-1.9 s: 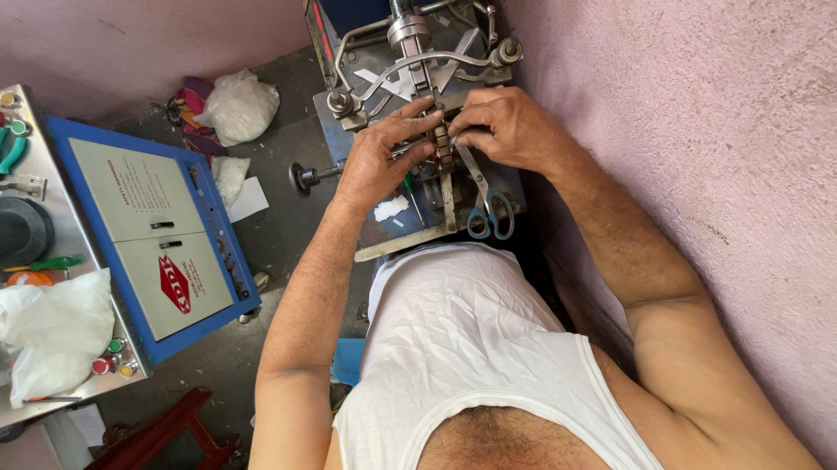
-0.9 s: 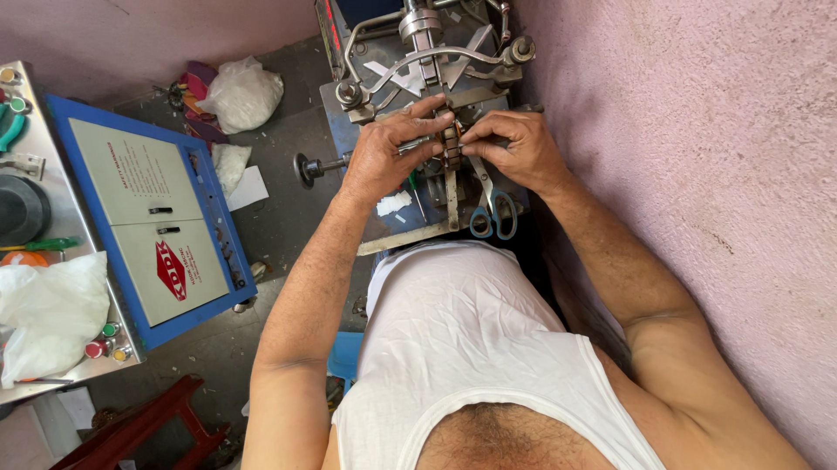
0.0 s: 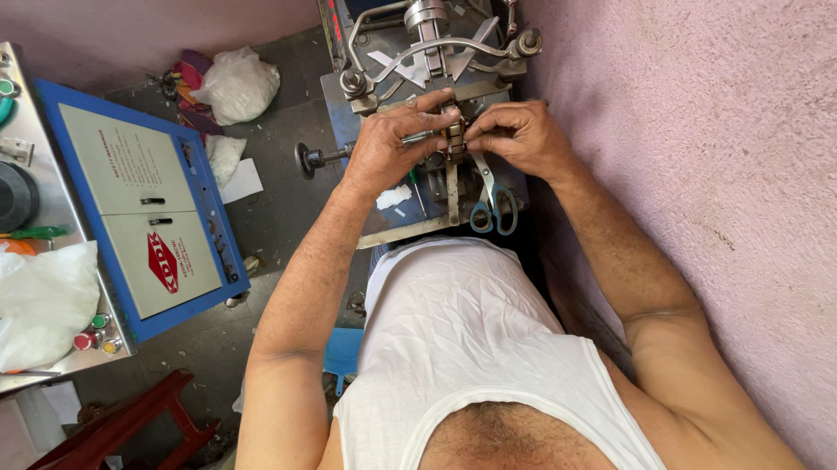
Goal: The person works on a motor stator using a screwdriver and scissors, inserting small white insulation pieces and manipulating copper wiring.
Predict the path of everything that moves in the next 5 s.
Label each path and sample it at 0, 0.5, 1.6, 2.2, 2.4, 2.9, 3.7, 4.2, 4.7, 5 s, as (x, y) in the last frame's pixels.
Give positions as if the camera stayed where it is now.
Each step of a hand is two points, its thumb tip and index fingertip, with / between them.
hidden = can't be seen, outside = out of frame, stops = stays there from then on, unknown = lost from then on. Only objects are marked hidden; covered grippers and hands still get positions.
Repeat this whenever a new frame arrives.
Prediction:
green-handled screwdriver: (416, 184) (416, 184) (416, 184) (416, 184) (425, 191) (466, 267) (477, 157) (478, 151) hidden hidden
left hand: (446, 146)/(458, 111) (450, 150)/(460, 113) (435, 144)/(451, 85) (454, 156)/(464, 99) (457, 155)/(463, 103) (447, 155)/(451, 107) (449, 157)/(455, 115) (454, 161)/(459, 121) stops
right hand: (468, 144)/(470, 134) (471, 141)/(471, 132) (426, 218)/(432, 211) (427, 205)/(445, 196) (438, 209)/(457, 199) (484, 216)/(482, 212) (479, 161)/(478, 153) (483, 156)/(482, 146) (481, 151)/(484, 139) (483, 151)/(486, 137)

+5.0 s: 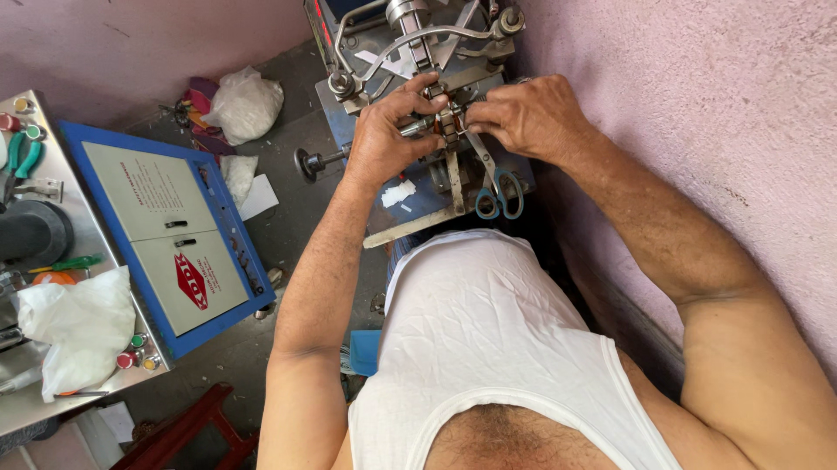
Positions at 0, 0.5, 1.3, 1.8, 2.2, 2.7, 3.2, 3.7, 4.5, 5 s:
green-handled screwdriver: hidden hidden hidden hidden (482, 118) (491, 124) (499, 130) (529, 192) (491, 185) (511, 189)
copper-wound motor stator: (449, 120) (449, 124) (449, 125) (449, 128) (446, 129) (445, 128) (443, 119) (452, 126) (453, 132) (462, 135)
left hand: (444, 144)/(443, 108) (441, 143)/(444, 103) (445, 147)/(447, 104) (442, 149)/(445, 107) (441, 140)/(443, 109) (439, 145)/(445, 93) (436, 142)/(445, 85) (440, 140)/(469, 117) (440, 146)/(469, 123) (449, 146)/(474, 124)
right hand: (474, 133)/(476, 118) (467, 139)/(474, 126) (472, 139)/(482, 122) (471, 142)/(475, 128) (465, 131)/(471, 119) (461, 129)/(462, 119) (485, 150)/(497, 115) (520, 185)/(507, 153) (463, 164)/(473, 160) (481, 159)/(493, 160)

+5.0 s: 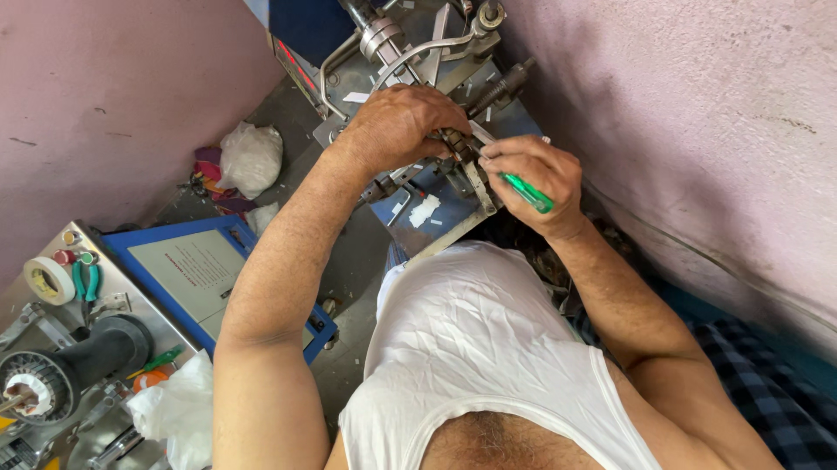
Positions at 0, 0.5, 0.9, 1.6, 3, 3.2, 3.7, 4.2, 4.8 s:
green-handled screwdriver: (521, 188) (495, 188) (531, 184) hidden (441, 205) stops
copper-wound motor stator: (456, 141) (460, 140) (463, 137) (459, 131) (464, 113) (463, 112) (455, 117) (447, 118) (446, 129)
left hand: (447, 157)/(465, 128) (454, 160)/(470, 129) (453, 155)/(472, 102) (461, 160)/(450, 145) (430, 177)/(424, 174) (431, 170)/(424, 166) (438, 188)/(429, 177) (455, 155)/(463, 149) (441, 137)/(443, 128)
right hand: (482, 163)/(494, 163) (469, 171)/(473, 171) (490, 190)/(497, 178) (452, 195)/(459, 188) (457, 148)/(457, 137) (450, 148)/(444, 129) (456, 139)/(453, 135) (447, 148)/(452, 142) (450, 143)/(443, 128)

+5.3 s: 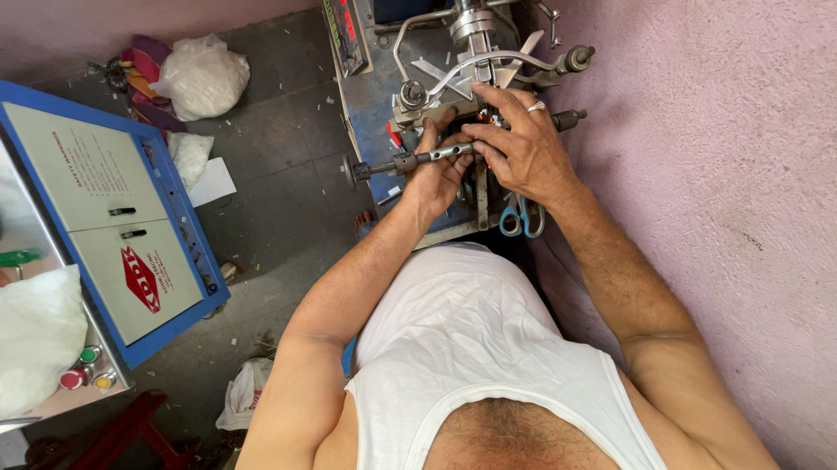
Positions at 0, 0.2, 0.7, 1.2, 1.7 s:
copper-wound motor stator: (493, 128) (492, 130) (485, 137) (405, 183) (405, 183)
left hand: (427, 121)/(454, 113) (430, 124)/(453, 115) (433, 137)/(446, 119) (330, 196)/(355, 181) outside
right hand: (473, 151)/(468, 130) (469, 157)/(466, 148) (466, 169)/(457, 146) (362, 257)/(349, 250) (116, 436)/(118, 423)

